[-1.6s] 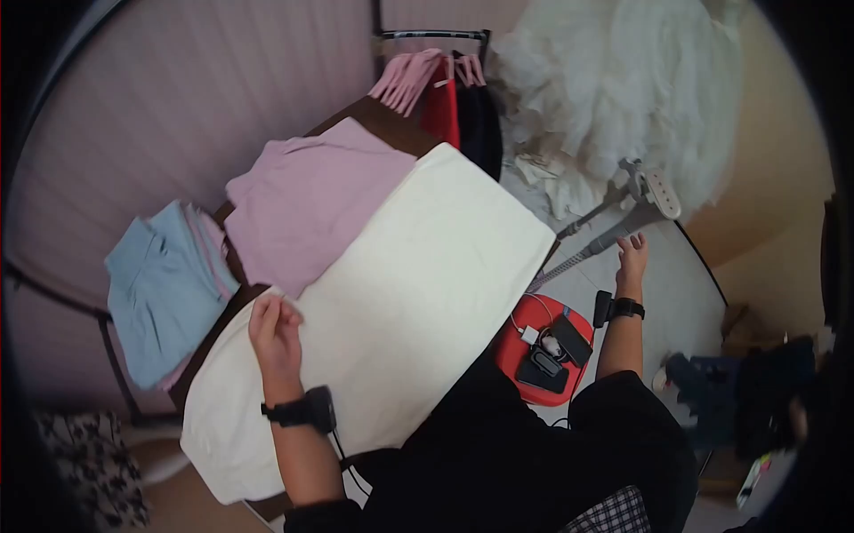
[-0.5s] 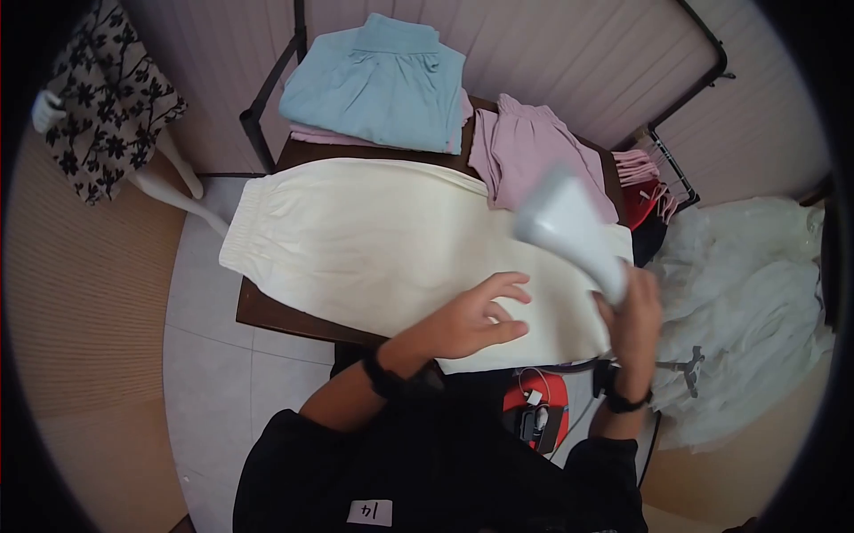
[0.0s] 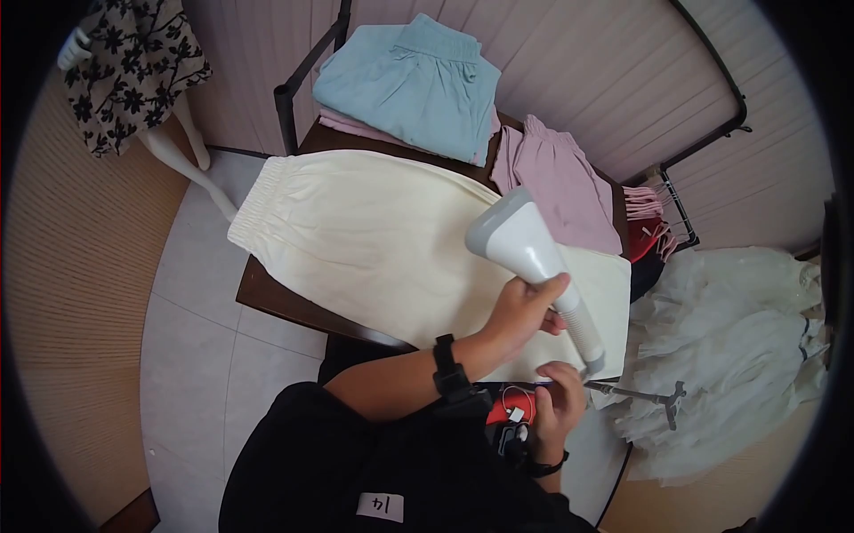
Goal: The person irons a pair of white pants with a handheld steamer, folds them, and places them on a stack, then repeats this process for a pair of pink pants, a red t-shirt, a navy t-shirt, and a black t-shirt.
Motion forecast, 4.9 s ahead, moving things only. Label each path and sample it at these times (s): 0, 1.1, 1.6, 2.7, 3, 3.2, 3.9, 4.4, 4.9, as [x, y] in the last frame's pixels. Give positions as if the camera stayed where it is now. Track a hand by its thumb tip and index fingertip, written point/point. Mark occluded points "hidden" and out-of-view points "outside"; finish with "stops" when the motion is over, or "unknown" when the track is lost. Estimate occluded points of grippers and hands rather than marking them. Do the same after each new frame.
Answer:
grey handheld steamer: [540, 264] [406, 208] [489, 263] [566, 290] [495, 269] [510, 287] [551, 284] [586, 318] [635, 316]
white pants: [420, 260] [420, 260] [420, 260] [435, 277] [418, 283] [418, 283] [426, 289] stops
left hand: [561, 275]/[560, 287] [286, 240]/[278, 220] [273, 242]/[268, 221] [269, 233]/[248, 209] [253, 220]/[241, 203] [219, 232]/[212, 214] [222, 253]/[206, 232] [293, 252]/[279, 213] [298, 239]/[284, 203]
right hand: [527, 388]/[553, 361] [483, 248]/[493, 225] [603, 286]/[595, 273] [648, 334]/[640, 322] [579, 314]/[577, 296] [593, 320]/[589, 304] [623, 322]/[618, 311] [651, 351]/[645, 341] [672, 359]/[667, 351]

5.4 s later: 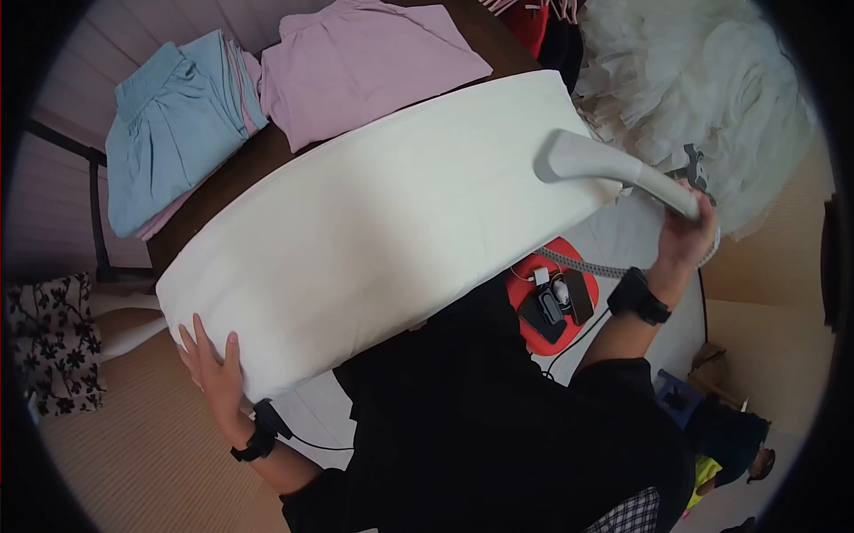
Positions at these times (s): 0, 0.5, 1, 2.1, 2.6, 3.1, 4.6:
grey handheld steamer: [617, 165] [462, 237] [494, 214] [518, 208] [365, 277] [375, 273] [722, 173]
left hand: [231, 338]/[195, 317] [232, 336]/[194, 317] [230, 335]/[192, 318] [223, 336]/[194, 323] [202, 339]/[196, 327] [201, 343]/[196, 338] [198, 341]/[186, 334]
right hand: [706, 200]/[696, 191] [583, 208]/[561, 190] [625, 199]/[601, 186] [643, 201]/[616, 184] [513, 256]/[484, 222] [521, 250]/[495, 226] [710, 239]/[710, 221]

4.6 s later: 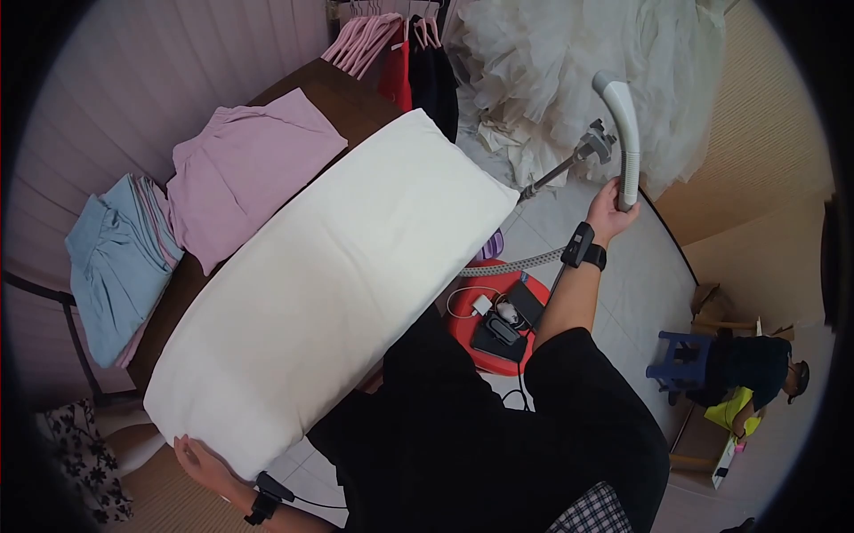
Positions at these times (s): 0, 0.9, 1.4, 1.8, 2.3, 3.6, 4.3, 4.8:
grey handheld steamer: [628, 131] [626, 137] [615, 168] [611, 169] [588, 179] stops
white pants: [327, 282] [327, 282] [327, 282] [327, 282] [330, 301] [347, 339] [341, 321] [326, 319]
right hand: [639, 203]/[633, 185] [634, 212]/[627, 185] [606, 198]/[605, 183] [587, 198]/[573, 184] [511, 193]/[498, 194] [576, 156]/[567, 148] [520, 175]/[507, 153] [403, 177]/[377, 157]

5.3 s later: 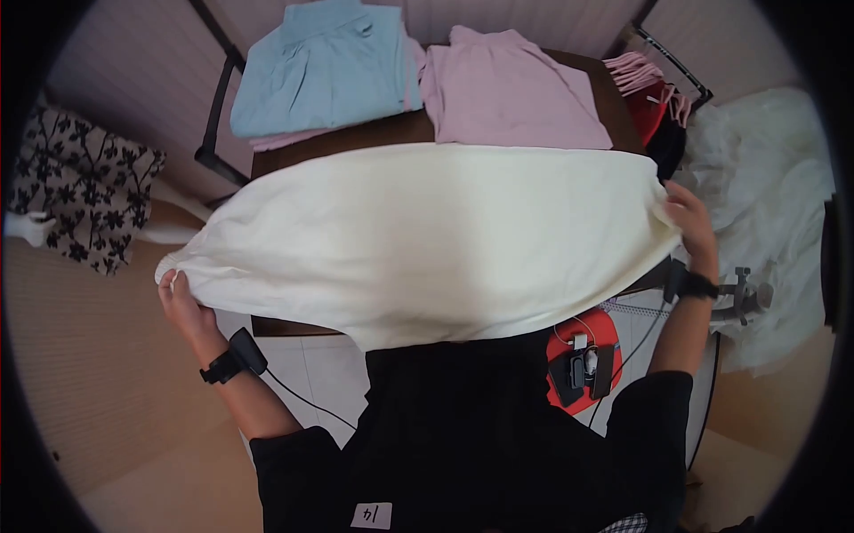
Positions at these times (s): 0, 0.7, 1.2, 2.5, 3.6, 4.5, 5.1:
white pants: [434, 243] [459, 246] [455, 257] [455, 239] [426, 237] [437, 243] [436, 316]
left hand: [180, 271]/[174, 268] [274, 334]/[283, 320] [369, 367]/[373, 349] [351, 291]/[346, 272] [232, 305]/[231, 296] [158, 327]/[158, 317] [131, 252]/[132, 244]
right hand: [668, 205]/[666, 184] [677, 281]/[674, 271] [692, 278]/[693, 267] [685, 252]/[682, 248] [684, 258]/[684, 251] [759, 226]/[765, 222] [767, 219]/[771, 217]

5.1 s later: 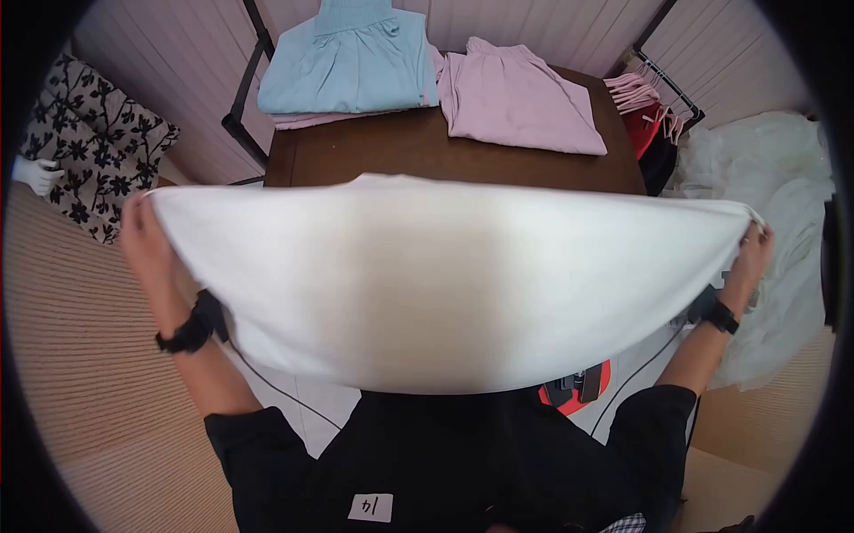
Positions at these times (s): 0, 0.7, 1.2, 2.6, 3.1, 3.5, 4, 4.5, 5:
white pants: [447, 280] [459, 228] [467, 225] [478, 221] [465, 241] [450, 243] stops
folded pink pants: [518, 103] [518, 103] [516, 94] [514, 84] stops
left hand: [146, 199]/[147, 193] [282, 162]/[275, 149] [440, 197]/[433, 158] [397, 117]/[390, 111] [393, 172]/[398, 161] [364, 195]/[365, 176] [357, 247]/[347, 202] [370, 187]/[367, 157] [425, 196]/[423, 153]
right hand: [752, 221]/[756, 220] [670, 197]/[681, 185] [516, 132]/[526, 117] [660, 167]/[661, 162] [667, 197]/[671, 190] [643, 188]/[646, 165] [601, 193]/[616, 169] [571, 187]/[571, 152] [537, 189]/[543, 158]

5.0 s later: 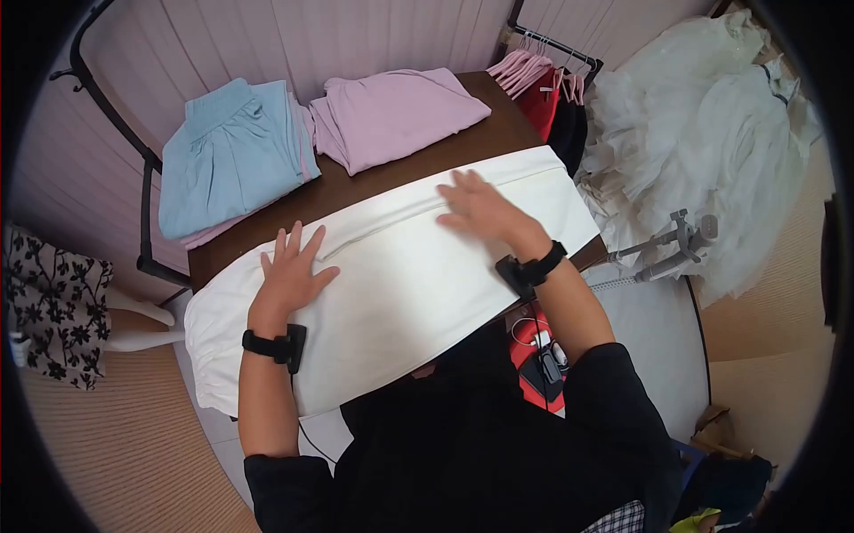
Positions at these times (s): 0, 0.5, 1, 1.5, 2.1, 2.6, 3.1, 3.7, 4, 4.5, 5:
white pants: [390, 282] [374, 296] [379, 290] [391, 278] [403, 275] [402, 275] [389, 280] [378, 274] [400, 265] [447, 256] [476, 248]
left hand: [335, 274]/[320, 231] [206, 340]/[194, 329] [199, 395]/[190, 384] [176, 376]/[169, 371] [296, 335]/[296, 323] [287, 336]/[292, 326] [292, 338]/[297, 328] [296, 339]/[300, 327] [361, 337]/[363, 315] [534, 162]/[514, 145] [529, 169]/[520, 165]
right hand: [441, 224]/[439, 187] [465, 221]/[459, 184] [461, 223]/[460, 185] [522, 206]/[528, 179] [585, 174]/[570, 183] [586, 171]/[584, 155] [590, 168]/[588, 143] [544, 250]/[549, 221] [546, 263]/[553, 233] [582, 210]/[576, 205] [585, 211]/[578, 207]

